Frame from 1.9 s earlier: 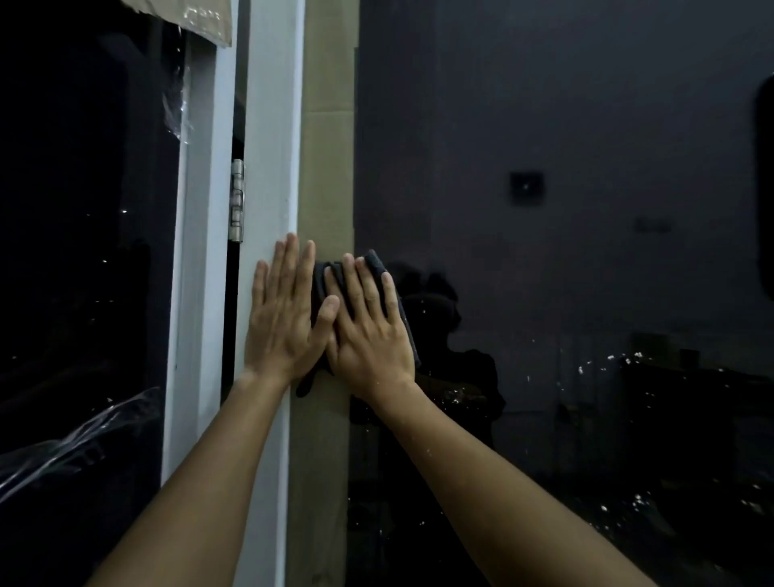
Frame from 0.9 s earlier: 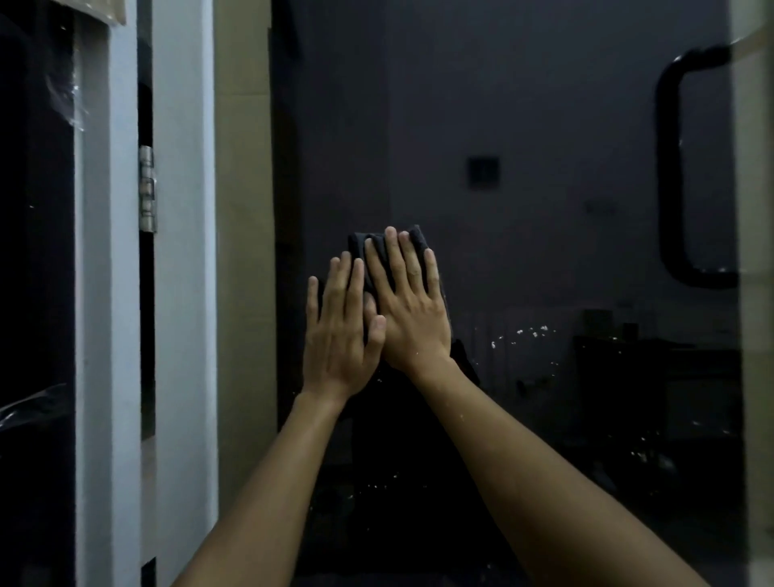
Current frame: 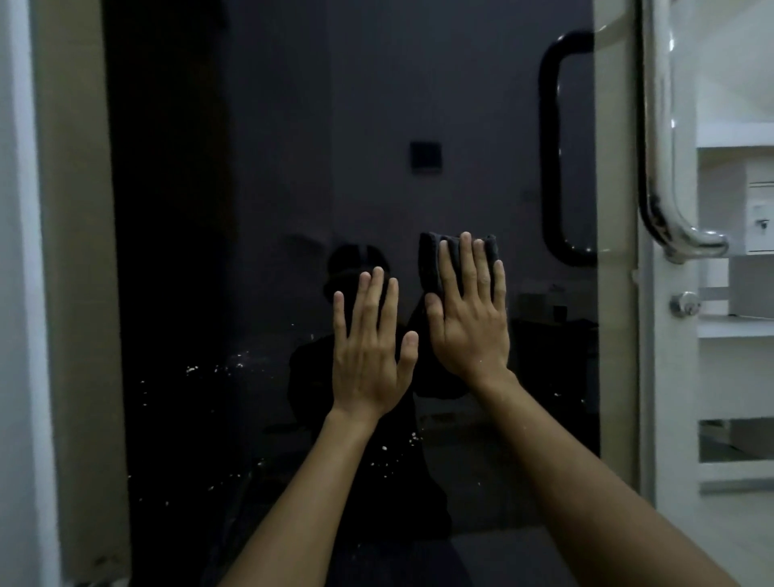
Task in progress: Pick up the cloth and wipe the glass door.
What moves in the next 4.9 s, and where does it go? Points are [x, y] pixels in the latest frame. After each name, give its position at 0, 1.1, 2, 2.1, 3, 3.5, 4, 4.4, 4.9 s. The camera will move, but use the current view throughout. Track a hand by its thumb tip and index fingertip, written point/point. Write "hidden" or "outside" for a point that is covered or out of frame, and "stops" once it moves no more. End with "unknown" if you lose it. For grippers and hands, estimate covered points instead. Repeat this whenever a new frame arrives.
dark gray cleaning cloth: [461, 281] [616, 307] [617, 373] [614, 376] [474, 364] [412, 343] [296, 324] [243, 341] [143, 361]
left hand: [410, 324]/[388, 280] [416, 335]/[400, 284] [394, 395]/[371, 349] [394, 395]/[370, 349] [318, 380]/[292, 337] [303, 380]/[284, 337] [191, 364]/[172, 324] [164, 369]/[161, 327] [63, 384]/[40, 332]
right hand: [436, 293]/[452, 246] [585, 311]/[606, 267] [586, 377]/[609, 334] [580, 376]/[606, 336] [439, 375]/[466, 332] [375, 349]/[405, 306] [261, 333]/[279, 282] [207, 352]/[226, 299] [99, 374]/[119, 317]

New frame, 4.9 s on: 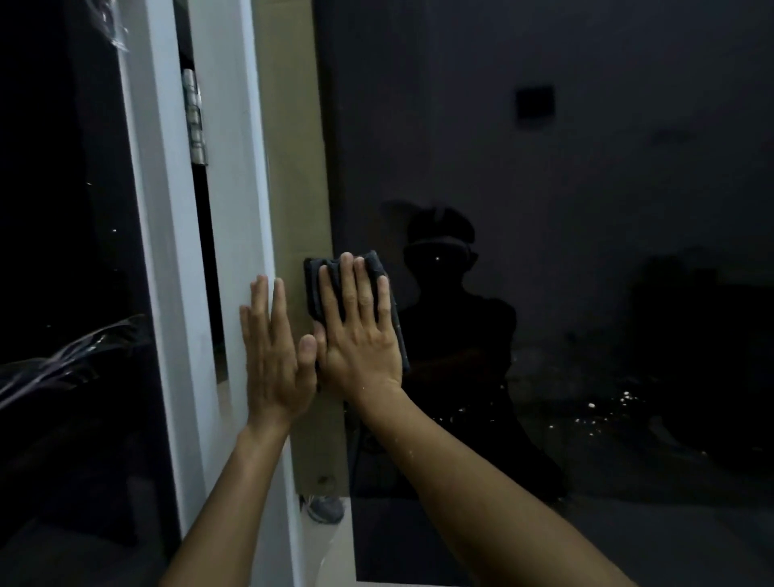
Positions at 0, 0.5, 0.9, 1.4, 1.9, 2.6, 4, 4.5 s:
dark gray cleaning cloth: [353, 309] [338, 378] [352, 401] [460, 376] [535, 370] [690, 379] outside outside
left hand: [309, 324]/[276, 279] [332, 352]/[297, 296] [330, 363]/[300, 311] [379, 381]/[359, 338] [447, 378]/[427, 330] [534, 379]/[508, 332] [665, 420]/[652, 368] [666, 422]/[652, 370]
right hand: [318, 319]/[333, 267] [284, 392]/[294, 336] [320, 411]/[319, 362] [431, 383]/[443, 336] [501, 376]/[519, 328] [650, 388]/[678, 338] outside outside

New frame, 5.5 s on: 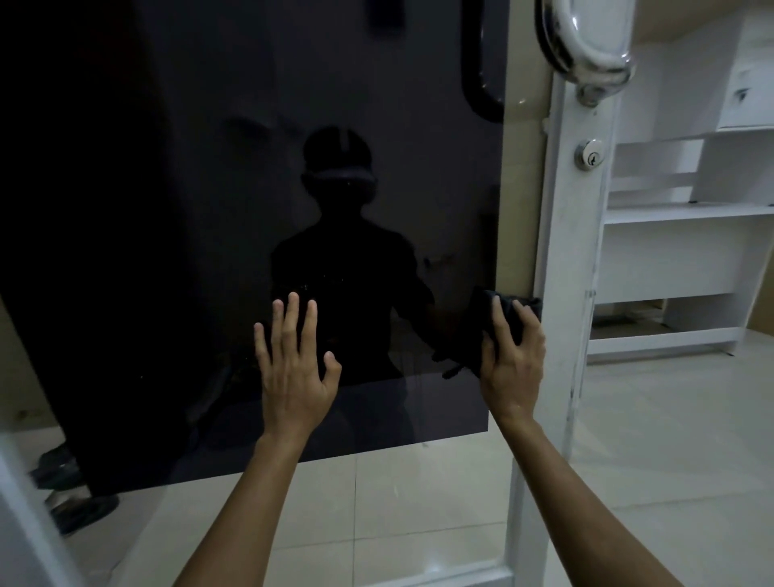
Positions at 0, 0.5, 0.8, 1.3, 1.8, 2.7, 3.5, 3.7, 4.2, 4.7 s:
dark gray cleaning cloth: [508, 339] [506, 337] [507, 335] [529, 352] [502, 363] [499, 368] [471, 365] [459, 374] [444, 374] [486, 359]
left hand: [323, 350]/[304, 303] [272, 350]/[247, 303] [275, 350]/[248, 303] [413, 359]/[418, 356] [465, 324]/[463, 321] [477, 331]/[468, 328] [460, 307]/[475, 294] [449, 310]/[463, 296] [439, 311]/[455, 291] [436, 317]/[448, 305]
right hand: [492, 332]/[501, 300] [470, 332]/[494, 300] [511, 324]/[511, 300] [543, 319]/[536, 309] [525, 326]/[506, 313] [547, 321]/[540, 318] [494, 338]/[492, 331] [487, 347]/[482, 348] [466, 350]/[454, 355] [506, 310]/[493, 302]

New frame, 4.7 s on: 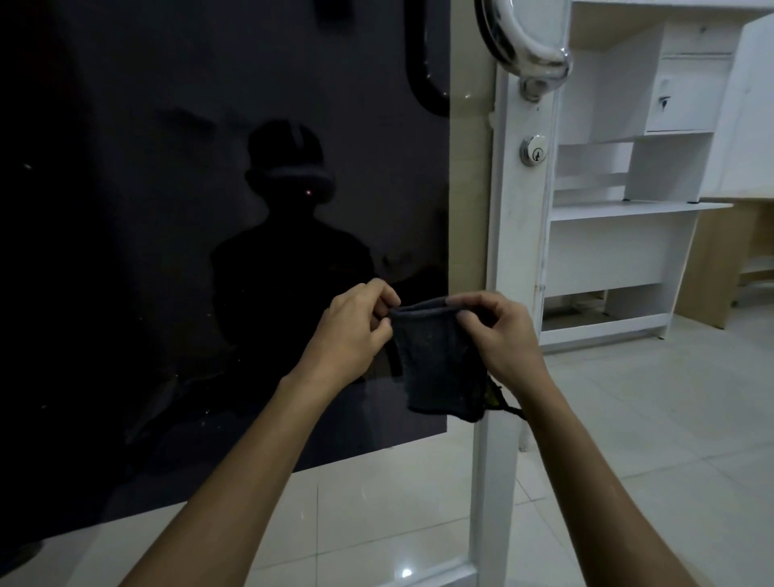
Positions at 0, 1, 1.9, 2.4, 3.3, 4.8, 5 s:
dark gray cleaning cloth: [440, 361] [449, 330] [413, 329] [348, 332] [163, 355] [199, 310] [139, 318]
left hand: [387, 320]/[399, 306] [457, 348]/[438, 300] [434, 337]/[416, 299] [373, 337]/[349, 298] [199, 357]/[159, 314] [229, 314]/[208, 258] [178, 316]/[135, 267]
right hand: [459, 309]/[445, 301] [468, 288]/[466, 282] [472, 301]/[488, 261] [423, 310]/[437, 269] [393, 313]/[407, 272] [287, 309]/[302, 261] [288, 310]/[301, 261]

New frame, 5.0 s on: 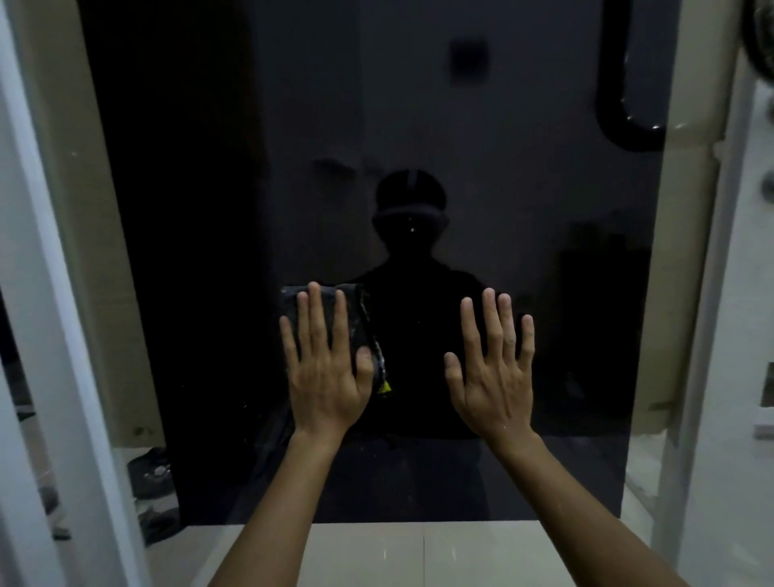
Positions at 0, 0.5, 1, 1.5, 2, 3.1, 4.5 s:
dark gray cleaning cloth: [329, 339] [296, 354] [248, 380] [239, 385] [223, 384] [133, 430] [245, 473]
left hand: [359, 341]/[331, 293] [324, 357]/[302, 308] [279, 385]/[254, 336] [264, 388]/[246, 339] [250, 392]/[231, 339] [170, 425]/[136, 380] [278, 470]/[255, 427]
right hand: [454, 346]/[475, 298] [406, 358]/[424, 311] [402, 358]/[423, 312] [367, 358]/[384, 311] [362, 357]/[377, 309] [365, 359]/[382, 313] [357, 421]/[370, 377]

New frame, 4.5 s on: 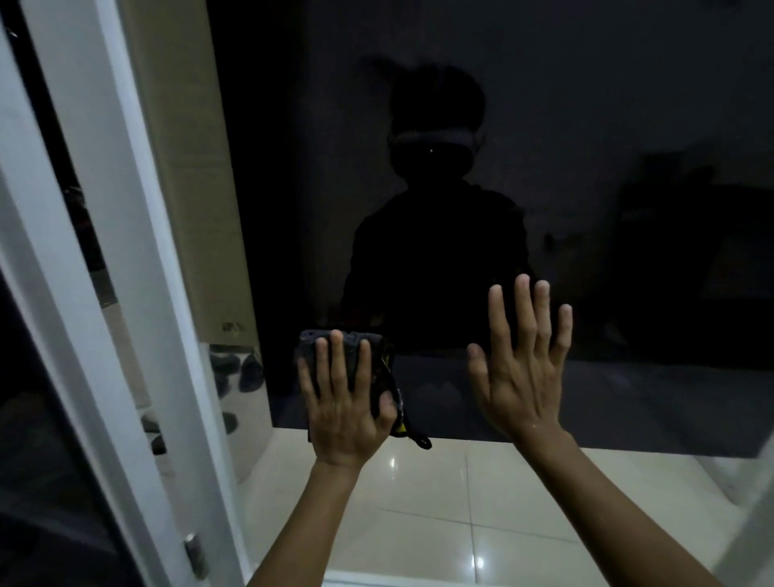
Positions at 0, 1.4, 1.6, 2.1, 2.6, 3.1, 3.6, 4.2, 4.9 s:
dark gray cleaning cloth: [347, 381] [519, 387] [499, 380] [493, 317] [523, 380] [568, 390] [564, 390] [680, 329] [673, 414]
left hand: [380, 381]/[357, 333] [549, 386]/[530, 336] [537, 366]/[485, 325] [531, 322]/[511, 262] [554, 383]/[542, 330] [603, 388]/[575, 338] [597, 388]/[573, 338] [718, 338]/[718, 276] [702, 416]/[702, 369]
right hand: [477, 335]/[504, 284] [600, 348]/[642, 298] [598, 344]/[640, 294] [597, 346]/[638, 294] [630, 355]/[679, 306] [642, 368]/[686, 321] [748, 355]/outside [752, 353]/outside outside

